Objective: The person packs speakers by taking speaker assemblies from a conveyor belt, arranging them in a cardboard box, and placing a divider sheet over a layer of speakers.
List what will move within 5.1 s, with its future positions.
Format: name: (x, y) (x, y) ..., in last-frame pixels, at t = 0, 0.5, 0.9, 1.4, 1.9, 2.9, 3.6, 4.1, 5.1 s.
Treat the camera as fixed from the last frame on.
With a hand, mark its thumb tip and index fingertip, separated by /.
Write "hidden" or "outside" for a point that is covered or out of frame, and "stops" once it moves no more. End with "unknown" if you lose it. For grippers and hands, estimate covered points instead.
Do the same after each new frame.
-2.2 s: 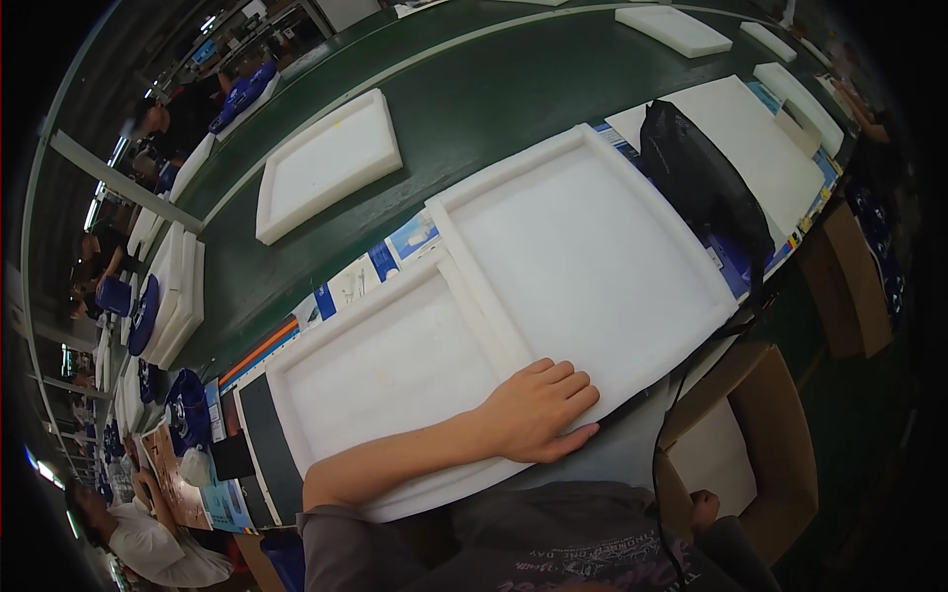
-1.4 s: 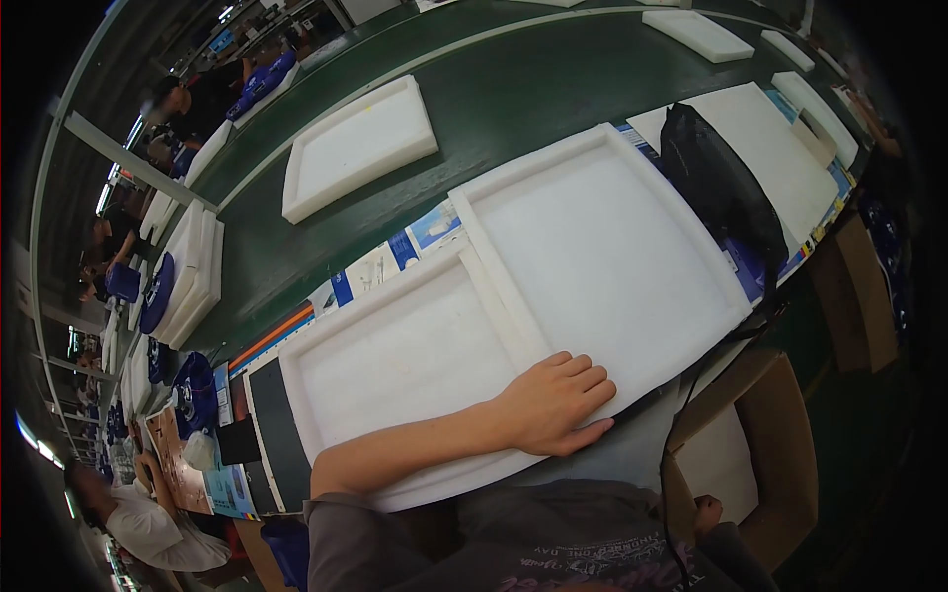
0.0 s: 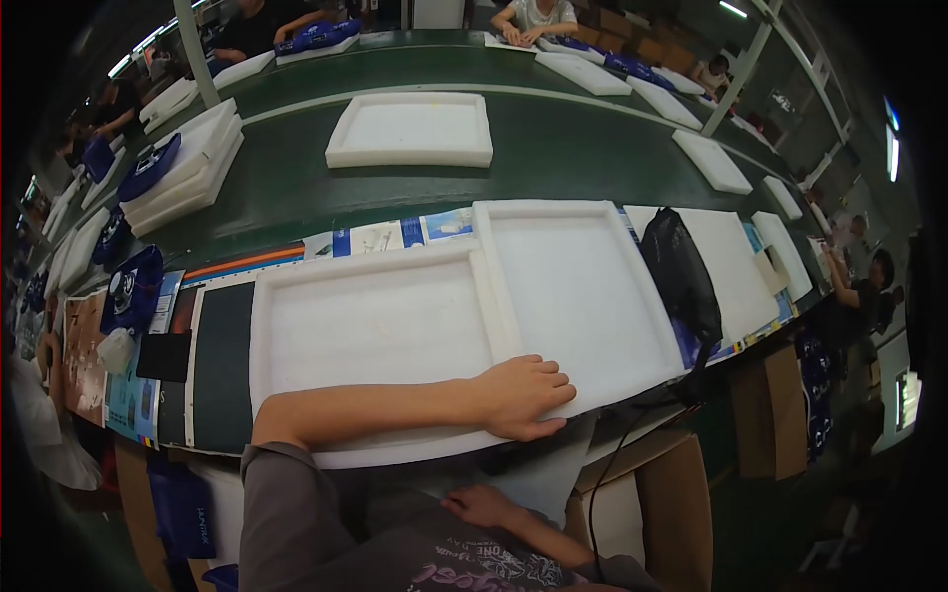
blue speaker assembly: (150, 166) (150, 166) (150, 166) (150, 166) (150, 166) (150, 166) (177, 146) (194, 139) (710, 278)
left hand: (559, 423)/(553, 400) (561, 425)/(555, 402) (556, 424)/(553, 401) (557, 426)/(554, 403) (558, 426)/(555, 403) (553, 422)/(553, 401) (183, 169)/(168, 155) (196, 155)/(187, 144) (588, 305)/(587, 304)
right hand: (445, 502)/(453, 502) (456, 514)/(468, 513) (456, 562)/(470, 537) (462, 580)/(476, 571) (437, 569)/(458, 556) (467, 456)/(451, 464) (487, 455)/(466, 459) (469, 445)/(453, 447) (674, 484)/(667, 454)

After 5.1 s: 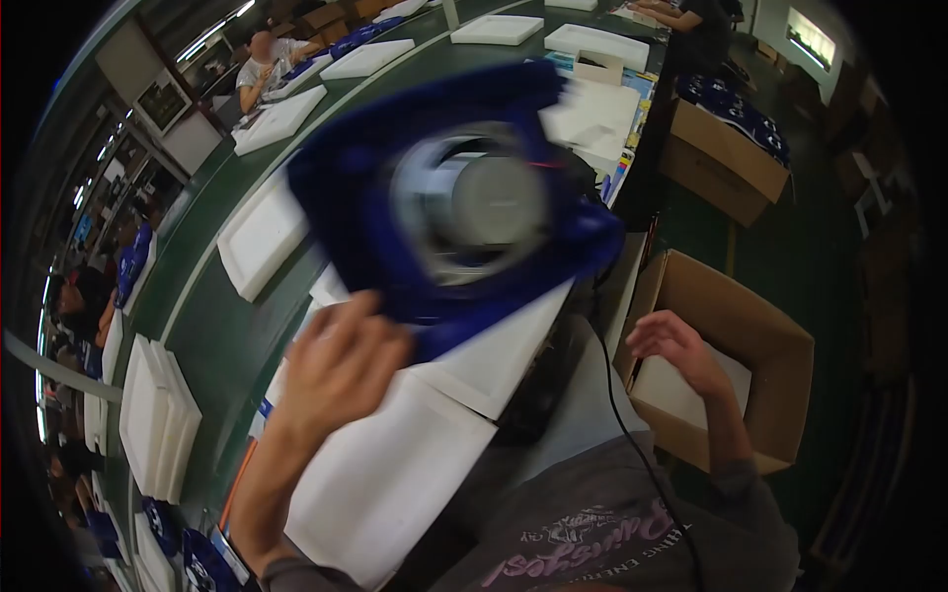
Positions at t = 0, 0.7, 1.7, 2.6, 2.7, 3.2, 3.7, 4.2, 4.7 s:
blue speaker assembly: (452, 207) (669, 307) (676, 362) (643, 381) (642, 383) (640, 378) (646, 364) stops
white divider sheet: (684, 388) (684, 388) (684, 388) (684, 388) (684, 388) (684, 388) (695, 359) stops
left hand: (392, 337)/(389, 338) (611, 367)/(617, 361) (481, 299)/(484, 273) (478, 298)/(473, 271) (479, 297)/(472, 272) (474, 299)/(467, 272) (463, 304)/(457, 275) (442, 318)/(429, 284) (438, 337)/(415, 293)
right hand: (660, 353)/(636, 325) (718, 354)/(697, 345) (692, 379)/(687, 383) (657, 379)/(667, 378) (648, 380)/(651, 377) (641, 378)/(638, 375) (649, 355)/(656, 358) (642, 352)/(645, 355) (650, 353)/(651, 357)

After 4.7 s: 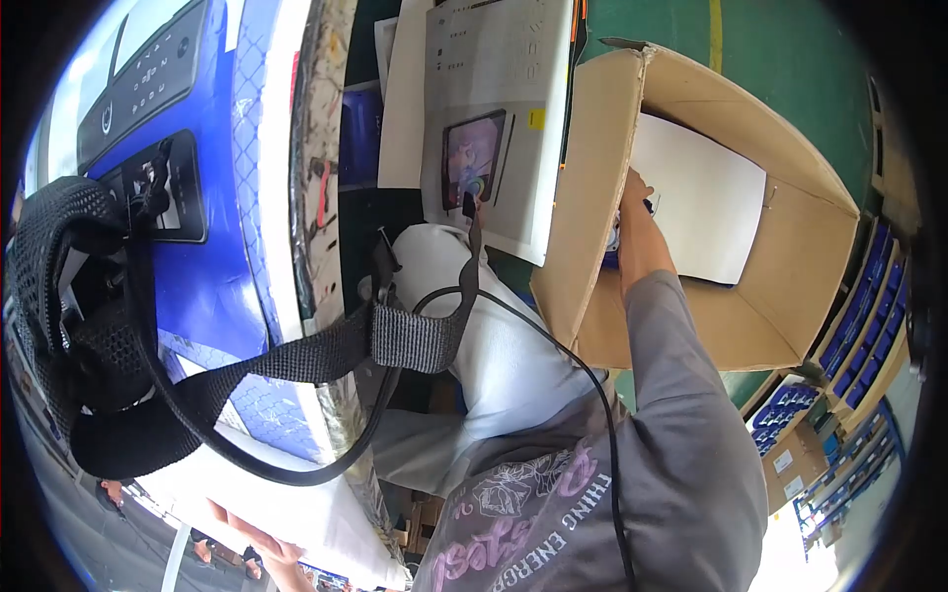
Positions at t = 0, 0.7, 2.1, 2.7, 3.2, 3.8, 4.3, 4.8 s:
blue speaker assembly: (613, 240) (613, 240) (612, 243) (628, 240) (613, 226) (633, 232) (630, 240) (623, 229)
left hand: (279, 525)/(222, 494) (276, 529)/(219, 502) (273, 525)/(216, 492) (271, 527)/(215, 489) (269, 526)/(215, 490) (269, 526)/(215, 489) (266, 524)/(212, 488) (260, 518)/(215, 487)
right hand: (615, 174)/(618, 175) (595, 172)/(597, 176) (589, 197)/(586, 187) (612, 204)/(611, 197) (587, 181)/(580, 178) (634, 195)/(623, 188) (623, 201)/(612, 184) (605, 179)/(596, 174)

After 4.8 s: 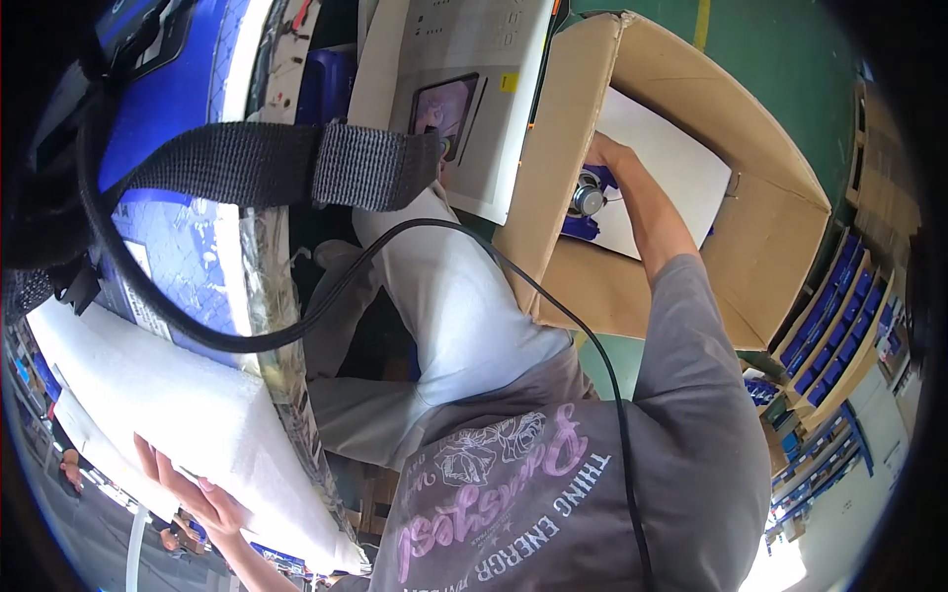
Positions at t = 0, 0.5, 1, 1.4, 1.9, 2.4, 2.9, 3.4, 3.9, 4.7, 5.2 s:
blue speaker assembly: (588, 198) (607, 193) (580, 215) stops
blue speaker assembly: hidden hidden hidden hidden outside (193, 536) (190, 534) outside hidden (701, 183) (605, 126)
left hand: (198, 478)/(151, 440) (200, 476)/(155, 438) (200, 476)/(155, 438) (196, 472)/(157, 433) (152, 509)/(141, 493) (190, 504)/(181, 509) (195, 510)/(195, 512) (192, 589)/outside outside (299, 557)/(224, 490) (291, 542)/(223, 470)
right hand: (573, 150)/(564, 145) (609, 153)/(599, 147) (562, 163)/(560, 156) (564, 170)/(556, 160) (525, 300)/(519, 289) (541, 276)/(540, 268) (534, 287)/(531, 283) (662, 262)/(657, 234) outside (722, 257)/(731, 237) (629, 165)/(631, 154)

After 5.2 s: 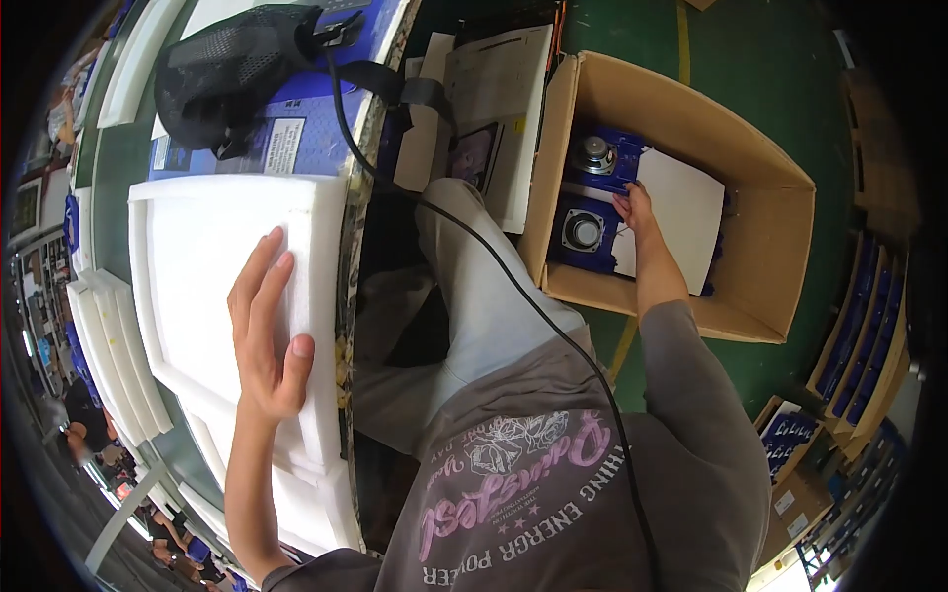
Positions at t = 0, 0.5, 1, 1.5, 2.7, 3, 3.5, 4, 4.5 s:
left hand: (307, 336)/(288, 255) (305, 334)/(290, 258) (305, 334)/(290, 259) (305, 334)/(288, 259) (305, 352)/(281, 271) (304, 352)/(280, 272) unknown
right hand: (624, 185)/(626, 178) (576, 206)/(577, 188) (575, 217)/(578, 194) (537, 226)/(535, 219) (606, 182)/(609, 161) (608, 187)/(610, 168) (598, 193)/(608, 167) (601, 189)/(611, 163) (603, 209)/(603, 200)

